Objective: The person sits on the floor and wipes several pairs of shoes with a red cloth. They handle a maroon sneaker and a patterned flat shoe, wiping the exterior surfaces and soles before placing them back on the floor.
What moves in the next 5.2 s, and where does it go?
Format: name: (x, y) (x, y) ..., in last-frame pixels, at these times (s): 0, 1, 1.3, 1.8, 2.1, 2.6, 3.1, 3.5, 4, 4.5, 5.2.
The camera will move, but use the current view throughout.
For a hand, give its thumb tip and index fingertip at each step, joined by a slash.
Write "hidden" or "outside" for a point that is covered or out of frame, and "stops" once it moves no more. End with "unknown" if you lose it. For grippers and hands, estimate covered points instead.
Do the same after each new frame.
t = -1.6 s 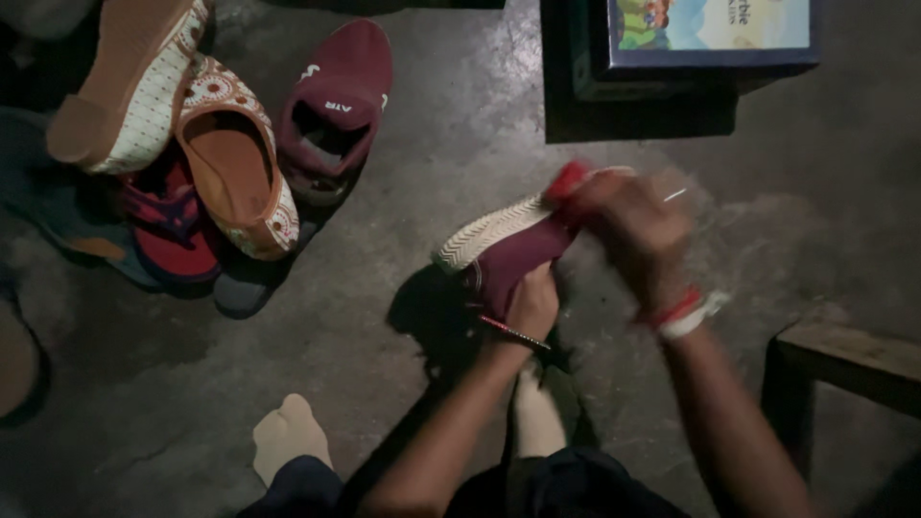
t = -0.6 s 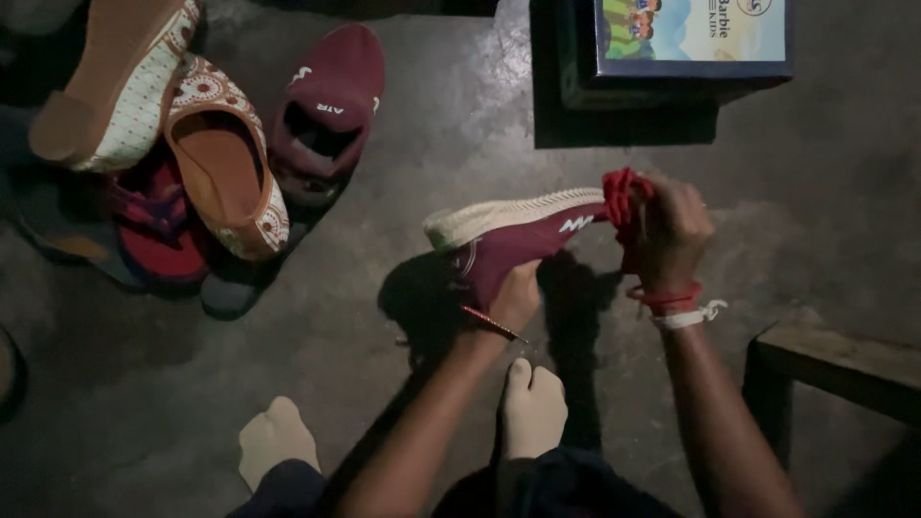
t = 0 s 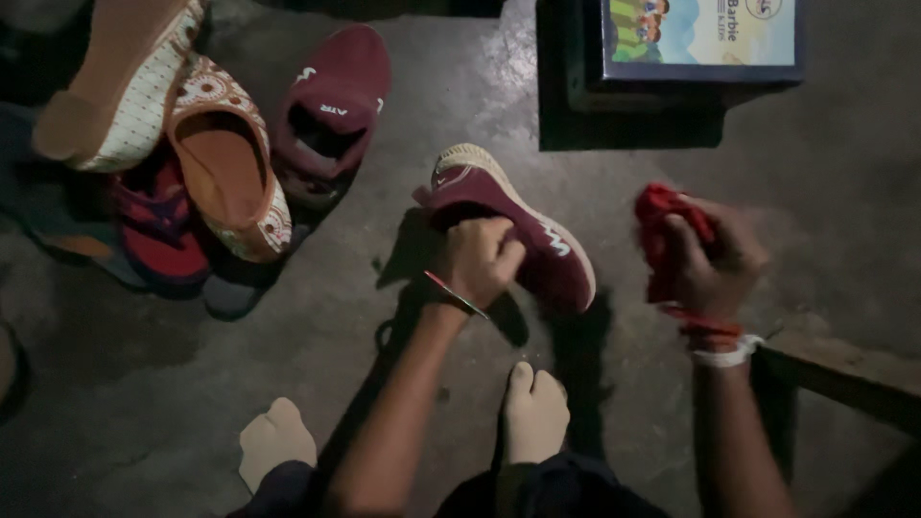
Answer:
maroon sneaker: (521, 230) (508, 272) (487, 259) (511, 260) (530, 254) (476, 261) (474, 263) (532, 237) (553, 230) (492, 215) (518, 195)
red cloth: (666, 233) (520, 255) (509, 280) (552, 248) (596, 190) (587, 256) (554, 225) (603, 223) (592, 200) (581, 214) (638, 154)
left hand: (514, 234)/(501, 251) (500, 221)/(490, 264) (447, 202)/(465, 252) (508, 205)/(508, 245) (577, 251)/(548, 281) (556, 244)/(537, 231) (540, 232)/(532, 193) (535, 220)/(519, 221) (580, 264)/(555, 254) (527, 237)/(527, 228) (501, 232)/(508, 221)
right hand: (671, 217)/(683, 198) (537, 240)/(531, 229) (516, 290)/(510, 262) (552, 249)/(551, 230) (606, 176)/(607, 172) (616, 219)/(620, 218) (574, 232)/(583, 197) (623, 178)/(602, 171) (606, 213)/(591, 206) (574, 244)/(601, 200) (645, 195)/(665, 132)

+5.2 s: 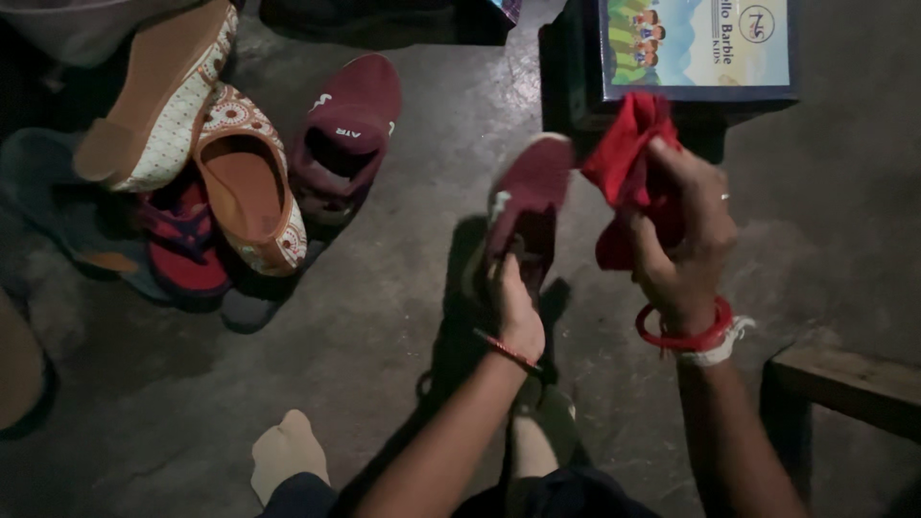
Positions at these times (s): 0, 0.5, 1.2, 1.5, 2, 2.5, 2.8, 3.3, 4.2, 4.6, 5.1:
maroon sneaker: (524, 213) (545, 229) (525, 233) (543, 222) (523, 221) (516, 209) (513, 222) (550, 229) (755, 25) stops
maroon sneaker: (345, 137) (345, 137) (345, 137) (345, 137) (345, 137) (345, 137) (345, 137) (345, 137) (345, 137) (345, 137) (362, 125)
red cloth: (633, 173) (560, 174) (560, 169) (544, 167) (576, 228) (538, 185) (582, 171) (593, 160) (678, 240) (589, 260) (554, 276)
left hand: (507, 248)/(515, 238) (495, 241)/(516, 231) (505, 253)/(514, 233) (478, 234)/(498, 217) (487, 215)/(513, 203) (472, 204)/(510, 188) (480, 210)/(517, 201) (504, 210)/(555, 199) (602, 106)/(621, 97) (338, 142)/(334, 129) (347, 111)/(351, 112)
right hand: (642, 211)/(658, 152) (585, 210)/(571, 188) (557, 225)/(543, 182) (566, 204)/(556, 175) (566, 276)/(575, 230) (532, 260)/(523, 217) (598, 221)/(607, 165) (616, 198)/(610, 174) (714, 243)/(709, 220) (623, 256)/(612, 235) (582, 275)/(565, 254)

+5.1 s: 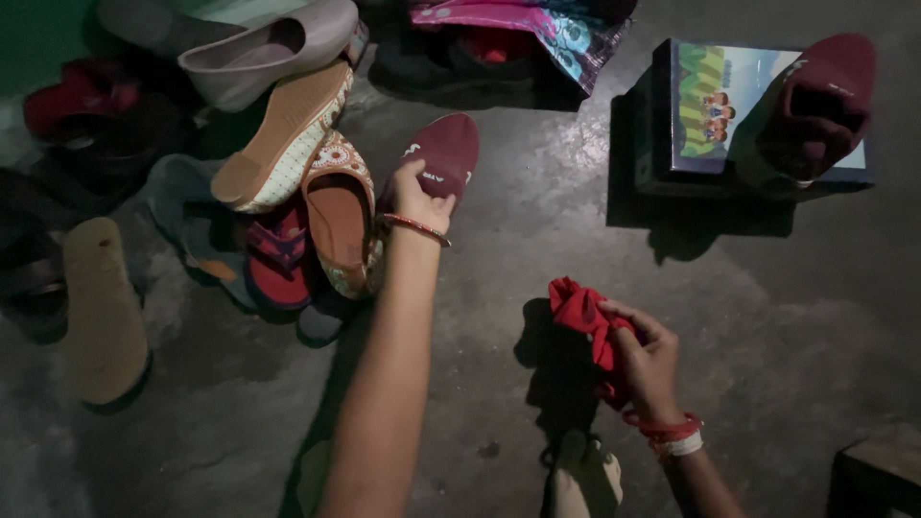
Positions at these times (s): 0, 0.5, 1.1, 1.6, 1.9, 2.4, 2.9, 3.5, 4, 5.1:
maroon sneaker: (432, 173) (428, 172) (607, 258) (583, 289) (583, 290) (561, 319) (552, 320) (559, 317) (587, 311) (589, 316)
red cloth: (590, 328) (587, 330) (734, 224) (662, 237) (594, 283) (598, 270) (590, 292) (585, 281) (513, 278) (515, 297)
left hand: (419, 159)/(422, 159) (416, 151)/(415, 160) (555, 252)/(592, 236) (578, 289)/(604, 276) (578, 303)/(600, 327) (611, 330)/(612, 351) (584, 332)/(572, 314) (575, 346)/(576, 326) (560, 312)/(547, 286) (561, 335)/(560, 321)
right hand: (618, 331)/(604, 308) (615, 327)/(602, 307) (771, 266)/(786, 190) (691, 248)/(708, 208) (601, 315)/(618, 291) (610, 296)/(619, 271) (611, 305)/(608, 284) (610, 316)/(597, 287) (515, 321)/(487, 299) (542, 332)/(520, 304)

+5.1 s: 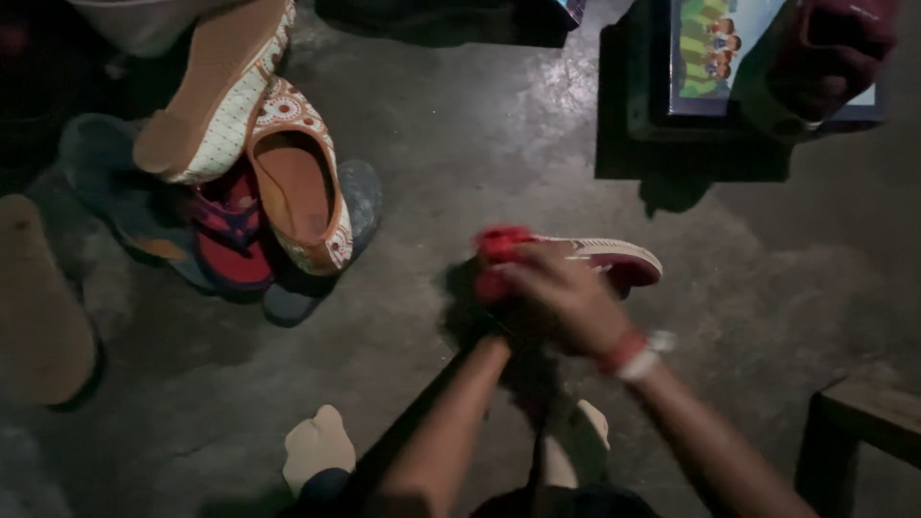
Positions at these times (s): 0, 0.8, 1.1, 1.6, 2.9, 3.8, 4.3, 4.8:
maroon sneaker: (578, 268) (515, 263) (553, 265) (551, 266) (561, 268) (557, 259) (566, 262) (577, 264)
red cloth: (502, 259) (582, 247) (554, 253) (598, 251) (645, 251) (645, 244) (655, 217) (624, 201)
left hand: (550, 288)/(548, 274) (537, 276)/(531, 252) (554, 285)/(556, 260) (558, 298)/(563, 285) (557, 302)/(568, 290) (571, 288)/(571, 279) (565, 251)/(586, 239) (515, 235)/(575, 213)
right hand: (533, 295)/(508, 267) (650, 238)/(627, 214) (542, 293)/(570, 260) (602, 276)/(592, 239) (645, 272)/(646, 236) (642, 261)/(648, 227) (644, 249)/(655, 204) (626, 244)/(626, 196)

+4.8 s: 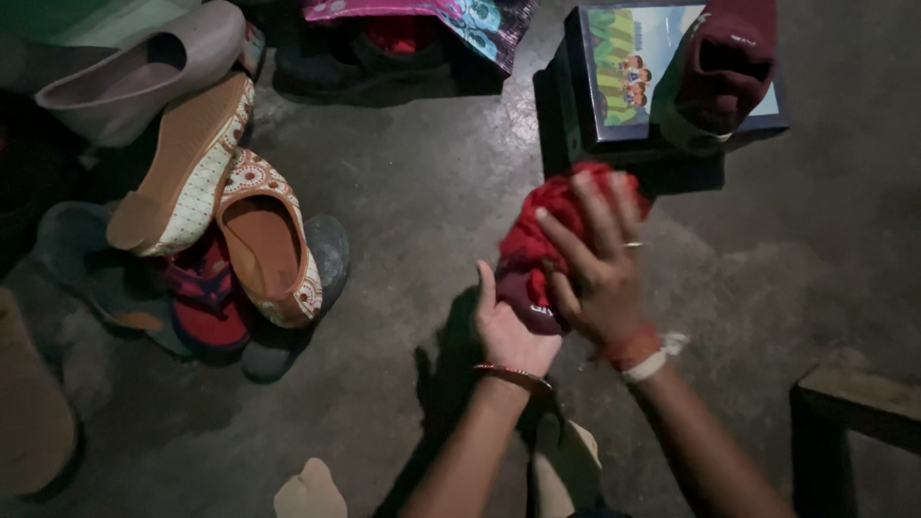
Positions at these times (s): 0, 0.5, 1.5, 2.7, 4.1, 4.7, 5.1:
maroon sneaker: (535, 285) (533, 275) (502, 215) (530, 277) (455, 266) (475, 270) (468, 284)
red cloth: (561, 223) (524, 227) (488, 254) (512, 175) (493, 296) (455, 267) (434, 256)
left hand: (474, 264)/(529, 237) (478, 265)/(527, 247) (418, 239)/(495, 196) (485, 289)/(508, 249) (418, 281)/(453, 241) (410, 271)/(483, 238) (444, 298)/(476, 262)
right hand: (571, 262)/(560, 219) (544, 258)/(538, 217) (522, 272)/(496, 248) (558, 190)/(523, 150) (537, 301)/(501, 271) (473, 300)/(444, 283) (457, 272)/(441, 249)

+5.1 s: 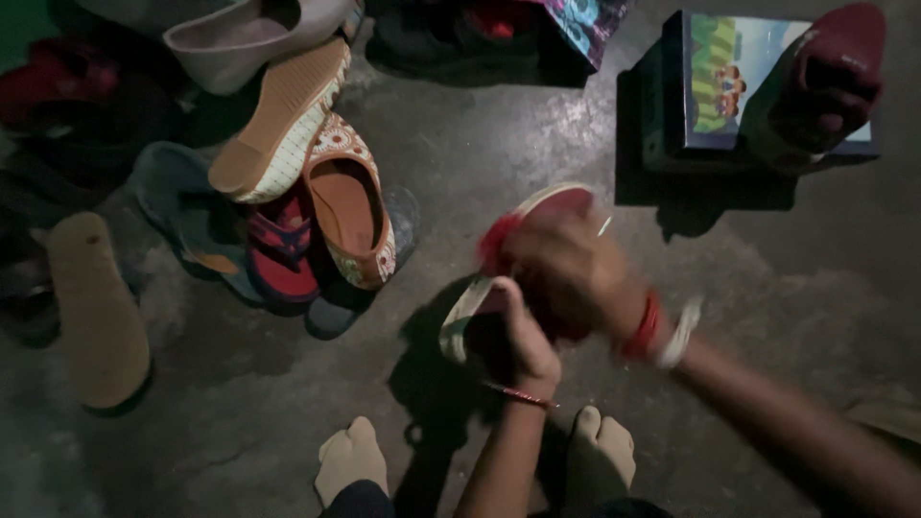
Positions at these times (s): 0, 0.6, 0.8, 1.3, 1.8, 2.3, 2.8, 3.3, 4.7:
maroon sneaker: (518, 281) (509, 289) (524, 281) (519, 282) (534, 268) (472, 252) (502, 262) (494, 255) (519, 254)
red cloth: (507, 245) (537, 209) (552, 177) (533, 231) (548, 194) (583, 258) (517, 251) (513, 298) (567, 306)
left hand: (496, 290)/(526, 261) (541, 311)/(530, 281) (500, 294)/(519, 264) (454, 291)/(513, 253) (470, 273)/(528, 233) (410, 271)/(447, 236) (464, 281)/(495, 246) (442, 271)/(493, 226) (480, 258)/(499, 236)
right hand: (526, 263)/(515, 239) (555, 231)/(539, 217) (573, 215)/(561, 206) (520, 286)/(502, 243) (559, 243)/(545, 205) (580, 306)/(574, 252) (543, 284)/(536, 244) (531, 311)/(520, 268) (572, 302)/(585, 281)

